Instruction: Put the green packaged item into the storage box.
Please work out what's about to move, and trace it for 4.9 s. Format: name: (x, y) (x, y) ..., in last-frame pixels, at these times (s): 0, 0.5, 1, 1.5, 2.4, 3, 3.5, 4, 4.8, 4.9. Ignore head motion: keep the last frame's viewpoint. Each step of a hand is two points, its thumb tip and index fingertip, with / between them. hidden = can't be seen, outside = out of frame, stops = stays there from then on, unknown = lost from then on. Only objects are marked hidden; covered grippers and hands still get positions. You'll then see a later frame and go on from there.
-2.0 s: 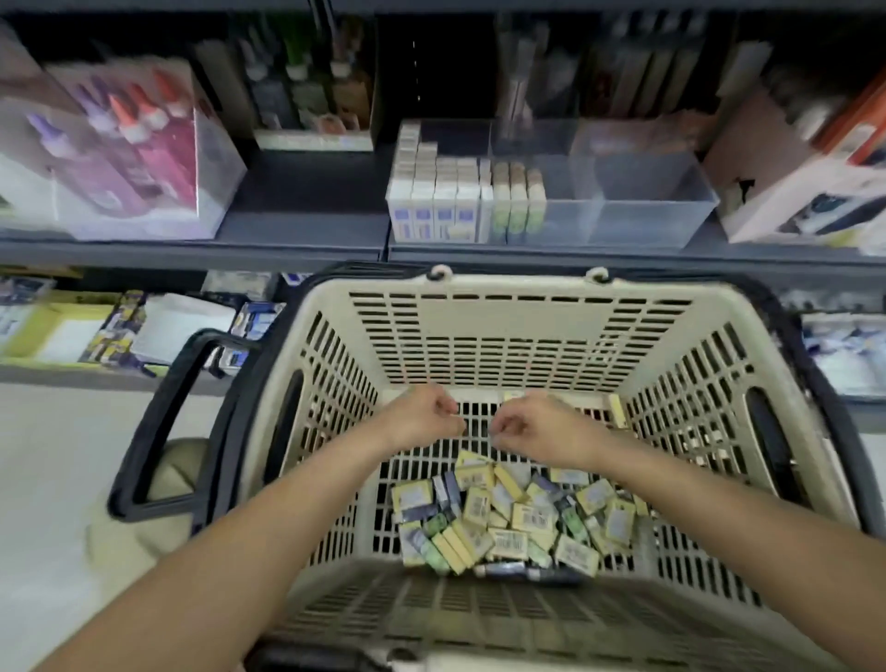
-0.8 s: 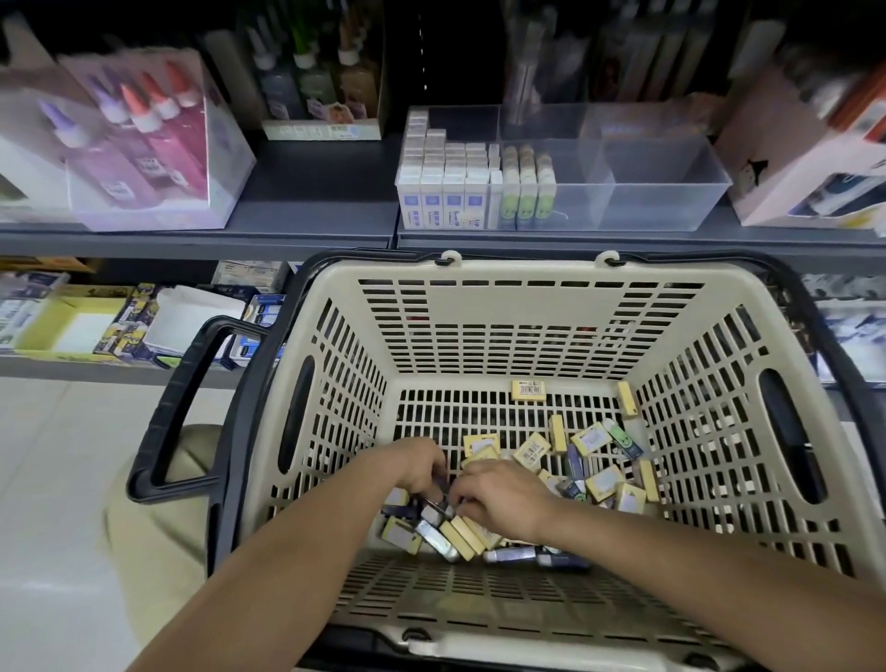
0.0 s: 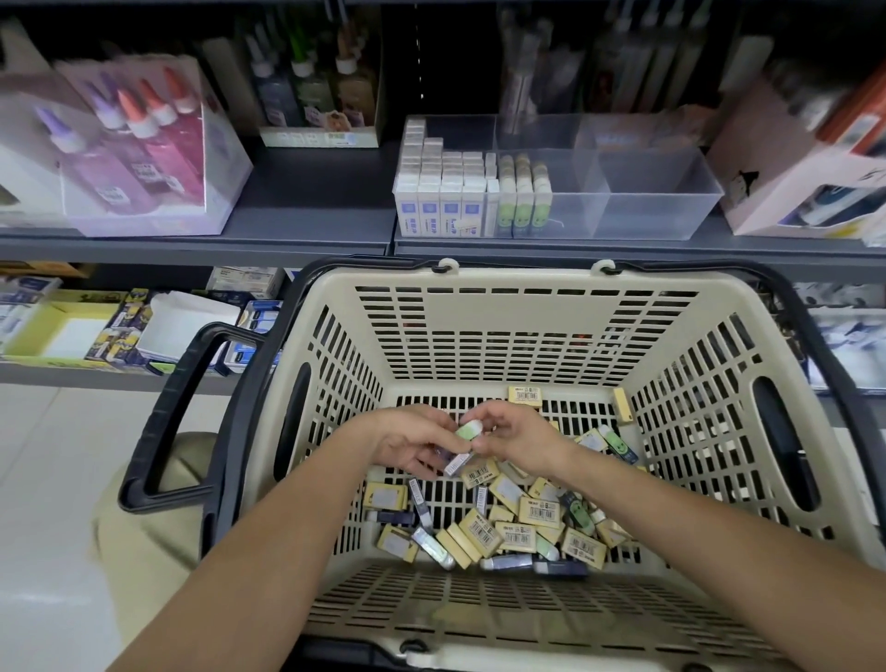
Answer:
green and navy packaged eraser: (468, 431) (415, 397) (426, 411) (415, 392) (401, 386) (414, 383) (448, 335) (458, 198) stops
green and navy packaged eraser: (457, 463) (425, 421) (414, 446) (412, 429) (416, 411) (427, 415) (461, 357) (476, 210) (469, 214) (469, 214)
green and navy packaged eraser: (419, 503) (418, 502) (439, 455) (425, 425) (431, 414) (442, 414) (480, 351) (497, 199) (488, 198) (488, 197)
green and navy packaged eraser: (432, 547) (432, 547) (432, 547) (432, 547) (432, 547) (468, 435) (515, 354) (582, 162) (538, 163) (538, 165)
left hand: (473, 451)/(475, 446) (436, 418)/(434, 413) (451, 447)/(449, 442) (449, 425)/(442, 413) (444, 410)/(436, 400) (457, 411)/(453, 406) (499, 357)/(487, 345) (513, 210)/(479, 201) (498, 208)/(467, 198) (498, 207)/(466, 198)
right hand: (472, 445)/(461, 424) (417, 503)/(435, 501) (446, 461)/(445, 449) (491, 483)/(465, 476) (431, 495)/(435, 489) (466, 447)/(465, 447) (527, 356)/(523, 338) (594, 161)/(598, 154) (544, 154)/(540, 152) (546, 156)/(540, 159)

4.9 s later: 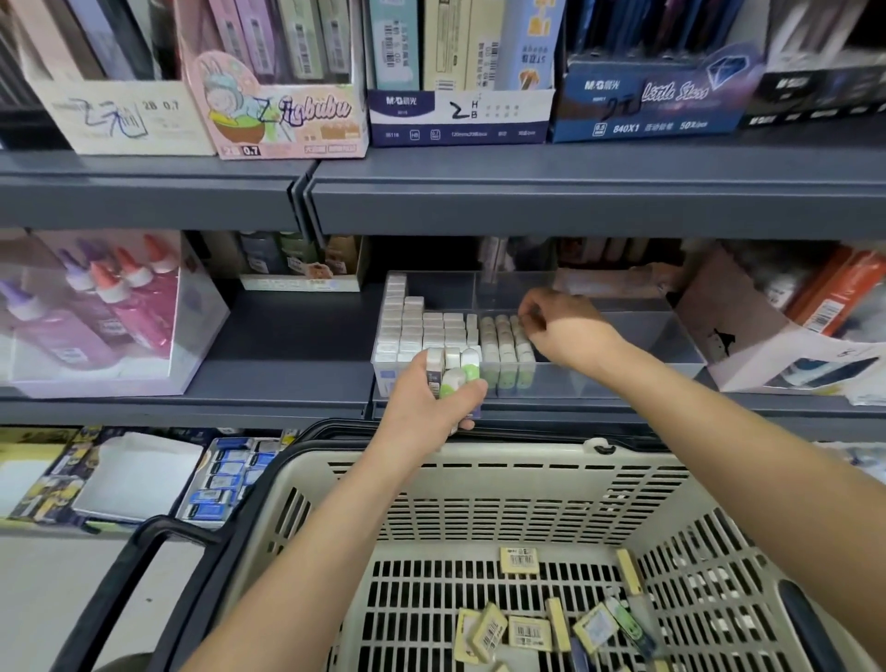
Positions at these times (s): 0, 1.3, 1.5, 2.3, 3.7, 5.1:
green and navy packaged eraser: (435, 367) (447, 360) (451, 360) (457, 354) (482, 357) (560, 306)
green and navy packaged eraser: (451, 381) (463, 372) (469, 371) (478, 371) (562, 307) hidden
green and navy packaged eraser: (471, 366) (540, 369) stops
green and navy packaged eraser: hidden (468, 351) (472, 351) (561, 324) hidden hidden
left hand: (482, 382)/(448, 359) (492, 371)/(483, 359) (502, 374)/(487, 363) (512, 351)/(493, 357) (506, 356)/(511, 368) (518, 429)/(500, 390)
right hand: (527, 315)/(520, 316) (540, 347)/(532, 355) (543, 349)/(534, 352) (577, 317)/(569, 318) (572, 306)/(570, 306) (563, 293)/(568, 292)

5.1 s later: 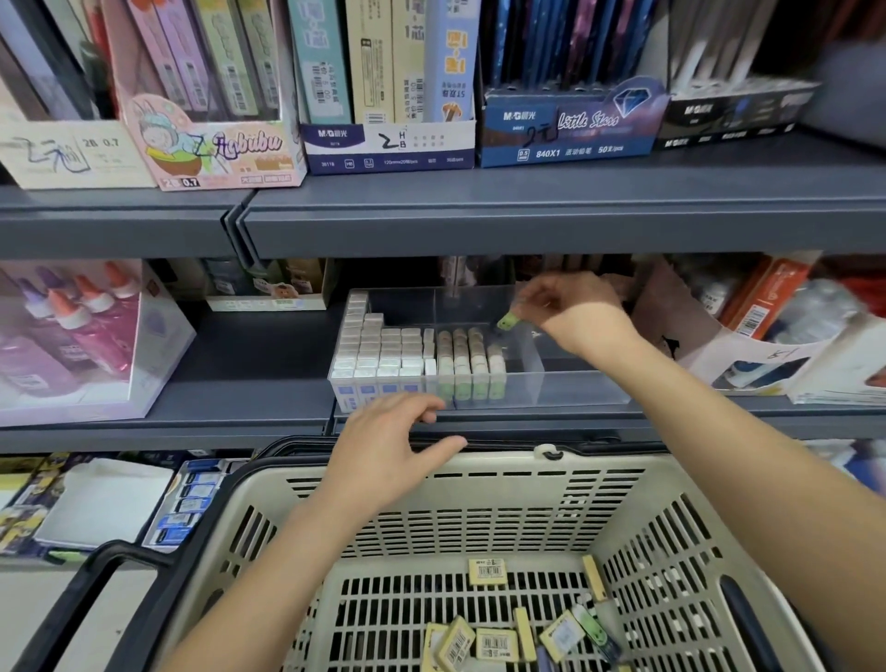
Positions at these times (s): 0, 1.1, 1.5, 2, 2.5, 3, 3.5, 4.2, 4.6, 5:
green and navy packaged eraser: hidden outside outside outside (431, 671) (422, 655) outside (409, 671) outside (414, 664)
green and navy packaged eraser: hidden outside outside outside outside outside (456, 666) (426, 671) outside (431, 665)
left hand: (466, 439)/(453, 402) (459, 600)/(461, 569) outside outside (431, 665)/(426, 646) (440, 651)/(431, 635) (446, 642)/(452, 655) (438, 642)/(445, 639) (448, 666)/(436, 649) (456, 653)/(452, 635)
right hand: (513, 305)/(516, 305) (484, 520)/(475, 531) outside outside outside outside outside/(470, 662) outside outside outside

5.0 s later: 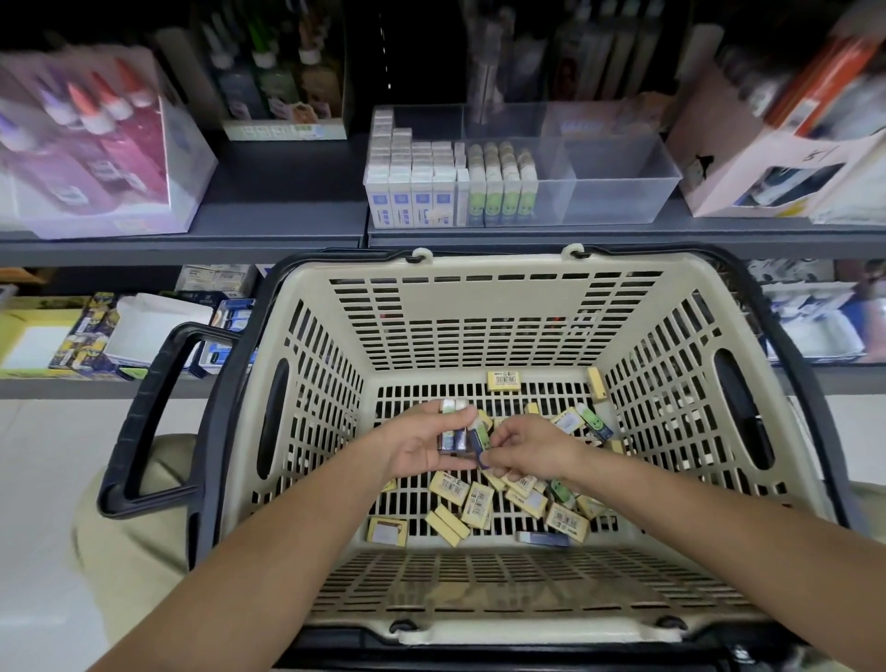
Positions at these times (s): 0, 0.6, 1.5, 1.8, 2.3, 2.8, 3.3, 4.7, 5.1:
green and navy packaged eraser: (447, 427) (453, 437) (455, 429) (453, 420) (451, 387) (440, 204) (446, 182) (443, 187) (447, 177)
green and navy packaged eraser: (461, 428) (464, 443) (468, 434) (465, 425) (464, 390) (457, 200) (461, 179) (458, 183) (464, 173)
green and navy packaged eraser: (479, 441) (472, 455) (479, 437) (478, 429) (476, 395) (473, 204) (476, 185) (474, 191) (479, 179)
green and navy packaged eraser: (543, 539) (529, 536) (492, 443) (490, 434) (487, 402) (492, 215) (493, 189) (490, 195) (494, 187)
green and navy packaged eraser: (550, 445) (550, 445) hidden hidden (531, 414) (560, 232) (544, 116) (524, 148) hidden
left hand: (482, 419)/(476, 418) (491, 448)/(482, 434) (495, 448)/(488, 428) (493, 437)/(482, 419) (493, 402)/(479, 380) (492, 219)/(470, 193) (491, 195)/(471, 169) (489, 204)/(471, 172) (501, 194)/(480, 167)
right hand: (476, 461)/(486, 456) (544, 532)/(542, 524) (506, 423)/(514, 437) (543, 439)/(567, 443) (538, 416)/(549, 415) (562, 223)/(562, 216) (554, 97)/(546, 97) (532, 138)/(527, 142) (534, 146)/(527, 156)

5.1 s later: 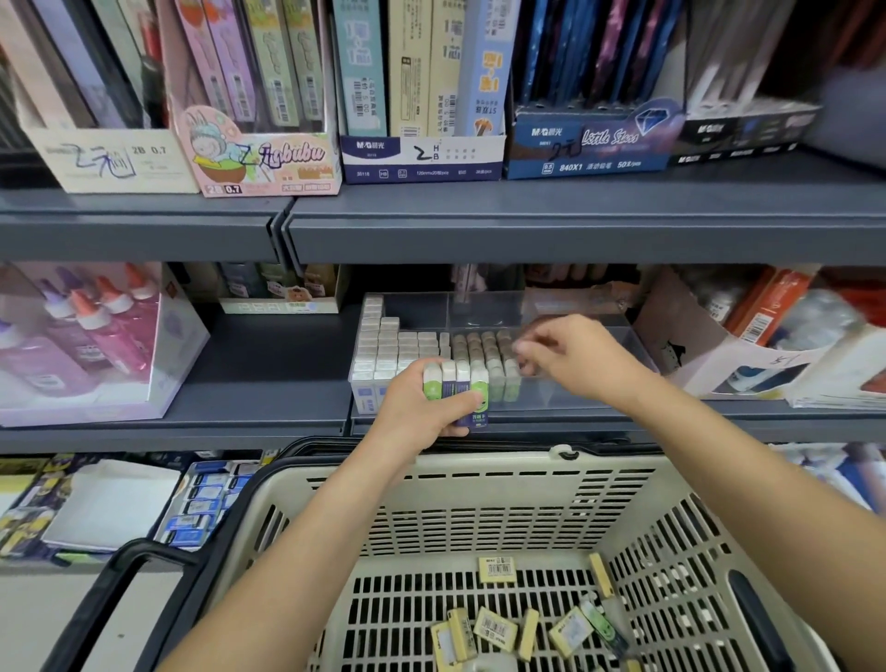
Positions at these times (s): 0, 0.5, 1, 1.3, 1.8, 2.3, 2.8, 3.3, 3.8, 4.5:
green and navy packaged eraser: (432, 384) (442, 380) (440, 387) (462, 389) (460, 376) (457, 380) (471, 383) (457, 382) (477, 371) (512, 384)
green and navy packaged eraser: (448, 380) (456, 374) (456, 382) (478, 386) (474, 371) (473, 378) (497, 387) (546, 326) (526, 352) hidden
green and navy packaged eraser: (464, 380) (470, 374) (470, 386) (492, 394) (546, 355) (527, 363) hidden hidden hidden hidden
green and navy packaged eraser: (479, 394) (553, 343) (527, 382) stops
left hand: (486, 395)/(465, 368) (483, 384)/(470, 370) (483, 391)/(471, 381) (492, 400)/(496, 385) (489, 379)/(492, 368) (484, 387)/(487, 375) (498, 389)/(508, 379) (468, 378)/(467, 370) (483, 377)/(484, 364) (510, 394)/(515, 378)
right hand: (516, 350)/(510, 358) (555, 334)/(559, 331) (529, 365)/(522, 369) (536, 355)/(522, 348) (553, 331)/(556, 336) (526, 348)/(525, 350) (518, 352)/(503, 346) (556, 309)/(558, 308) (524, 347)/(523, 350) (524, 362)/(514, 372)

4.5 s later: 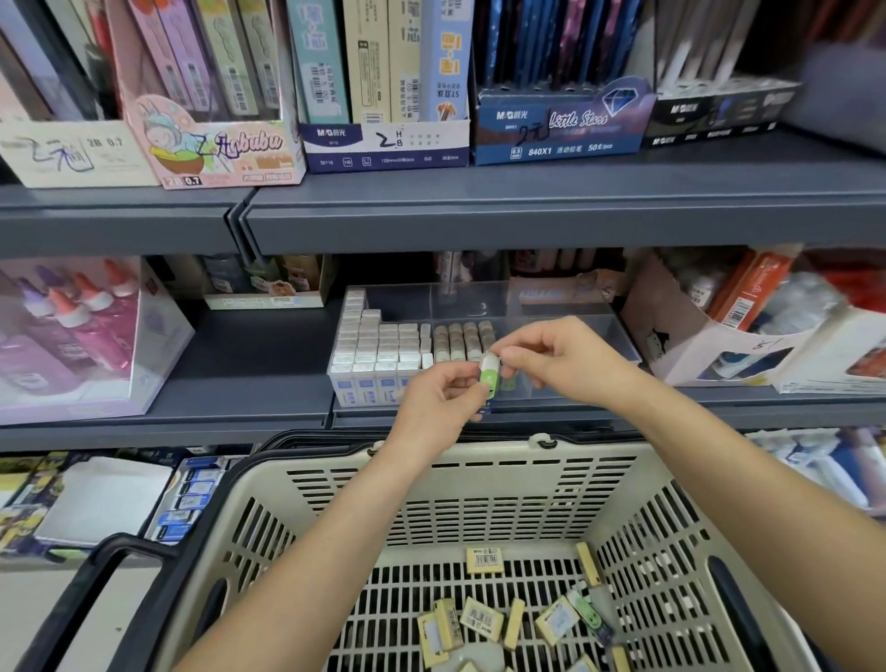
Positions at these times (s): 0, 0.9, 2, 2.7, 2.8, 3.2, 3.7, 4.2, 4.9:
green and navy packaged eraser: (489, 374) (508, 328) hidden hidden hidden hidden hidden hidden hidden
green and navy packaged eraser: (588, 615) (588, 615) (588, 615) (601, 652) (595, 659) outside outside (483, 621) (458, 612)
green and navy packaged eraser: hidden hidden outside outside outside outside outside (496, 639) (472, 623)
left hand: (488, 384)/(492, 367) (413, 389)/(419, 379) (488, 500)/(497, 484) (575, 639)/(606, 613) (574, 633)/(604, 613) outside outside (494, 662)/(505, 640) (489, 667)/(486, 643)
right hand: (500, 352)/(491, 362) (511, 319)/(510, 318) (545, 502)/(530, 471) (597, 522)/(583, 516) (595, 520)/(583, 517) (589, 525)/(582, 521) (582, 568)/(580, 570) outside (511, 636)/(500, 624)

